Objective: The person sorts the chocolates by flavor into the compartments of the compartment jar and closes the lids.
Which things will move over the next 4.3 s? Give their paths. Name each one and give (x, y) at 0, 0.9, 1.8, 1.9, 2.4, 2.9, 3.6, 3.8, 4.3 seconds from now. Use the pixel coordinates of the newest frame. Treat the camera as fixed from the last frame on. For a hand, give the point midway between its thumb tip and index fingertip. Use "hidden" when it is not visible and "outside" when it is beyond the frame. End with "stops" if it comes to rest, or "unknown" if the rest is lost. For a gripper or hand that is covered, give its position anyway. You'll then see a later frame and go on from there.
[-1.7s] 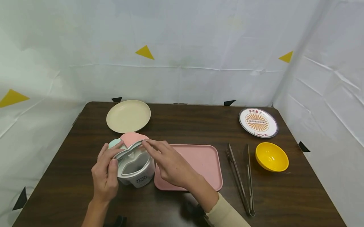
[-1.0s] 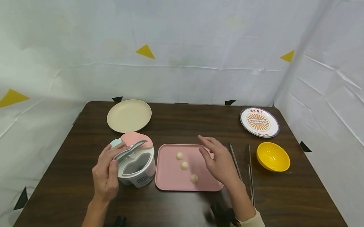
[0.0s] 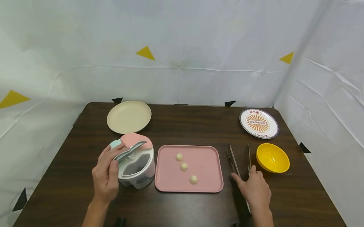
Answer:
metal tongs: (243, 178) (229, 169) (222, 183) (222, 182) (222, 181) (211, 168) (174, 166) (174, 168) (198, 164)
round white chocolate: (193, 180) (193, 180) (193, 180) (193, 180) (194, 177) (180, 161) (138, 164) (139, 169) hidden
right hand: (242, 168) (228, 166) (215, 180) (215, 180) (216, 177) (207, 166) (173, 164) (172, 165) (194, 161)

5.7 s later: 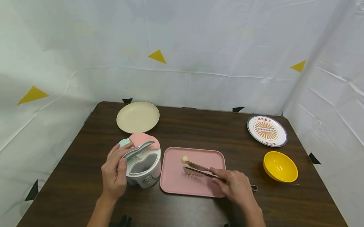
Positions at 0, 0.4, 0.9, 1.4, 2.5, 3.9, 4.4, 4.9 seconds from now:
metal tongs: (218, 175) (217, 170) (190, 167) (183, 168) (210, 166) (211, 166) (200, 163) (183, 168)
round white chocolate: (188, 168) (183, 160) (152, 160) hidden hidden hidden hidden hidden
round white chocolate: (185, 160) (185, 160) (185, 160) (185, 160) (185, 160) (184, 155) (168, 153) (148, 161)
right hand: (212, 172) (210, 167) (186, 166) (180, 166) (204, 162) (204, 162) (195, 161) (178, 166)

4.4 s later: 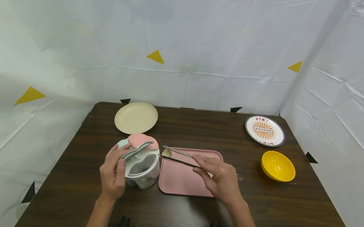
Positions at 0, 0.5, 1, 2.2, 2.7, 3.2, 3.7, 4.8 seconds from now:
metal tongs: (199, 163) (182, 168) (184, 169) (248, 178) (249, 182) stops
gray hinged jar lid: (136, 150) (137, 150) (137, 151) (137, 150) (137, 151) (137, 151) (137, 151) (140, 162)
round white chocolate: (167, 153) (147, 162) hidden hidden hidden hidden hidden hidden
right hand: (194, 162) (177, 166) (178, 166) (244, 170) (247, 173) (248, 172) (234, 159) (155, 162)

